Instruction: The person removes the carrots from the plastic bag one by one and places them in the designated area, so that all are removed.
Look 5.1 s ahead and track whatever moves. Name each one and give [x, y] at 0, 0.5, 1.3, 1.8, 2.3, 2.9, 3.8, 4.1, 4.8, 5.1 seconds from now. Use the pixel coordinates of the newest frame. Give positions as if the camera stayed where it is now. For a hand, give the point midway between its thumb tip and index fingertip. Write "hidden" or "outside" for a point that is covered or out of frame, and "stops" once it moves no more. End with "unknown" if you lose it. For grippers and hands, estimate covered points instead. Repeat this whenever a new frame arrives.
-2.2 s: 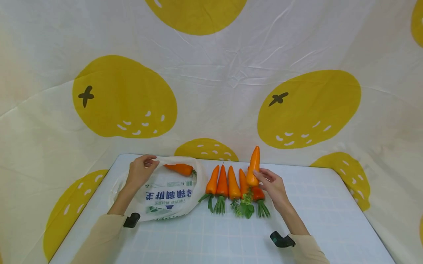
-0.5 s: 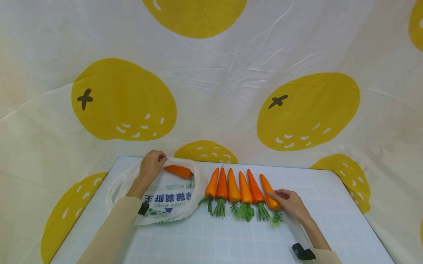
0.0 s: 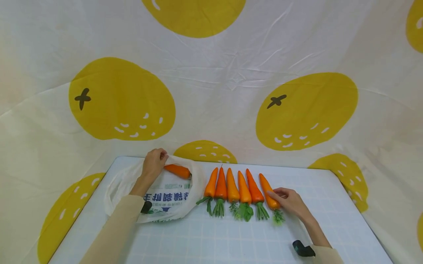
orange carrot with leafy top: [178, 171] [178, 171] [178, 171] [178, 171] [178, 171] [178, 171] [178, 171] [178, 171] [178, 171] [172, 177]
left hand: [164, 156] [162, 157] [161, 159] [165, 161] [169, 160] [169, 162] [166, 163] stops
right hand: [271, 195] [274, 194] [253, 178] [225, 174] [196, 169] [190, 168] [195, 168] [197, 169] [182, 170] [172, 176]

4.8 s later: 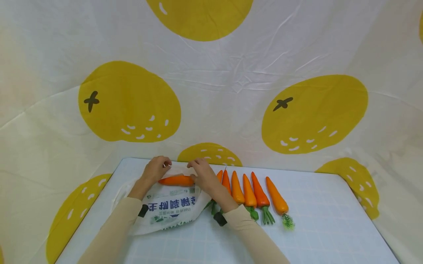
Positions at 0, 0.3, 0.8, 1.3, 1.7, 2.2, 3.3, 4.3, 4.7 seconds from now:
orange carrot with leafy top: [179, 180] [177, 180] [173, 180] [172, 189] [171, 190] [184, 181] [212, 168] [254, 178] [270, 182]
left hand: [169, 167] [169, 168] [169, 169] [169, 169] [168, 169] [167, 169] [135, 179] [135, 174] [134, 173]
right hand: [187, 173] [177, 178] [174, 182] [173, 187] [172, 188] [179, 184] [208, 166] [254, 175] [272, 178]

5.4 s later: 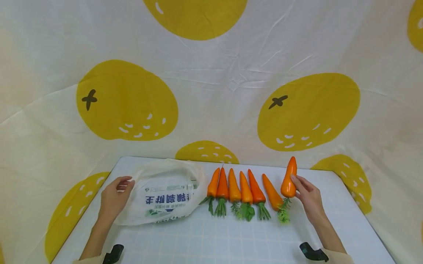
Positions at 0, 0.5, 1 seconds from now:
orange carrot with leafy top: [290, 179] [298, 185] [292, 190]
left hand: [128, 181] [121, 190] [117, 196]
right hand: [294, 177] [303, 183] [296, 188]

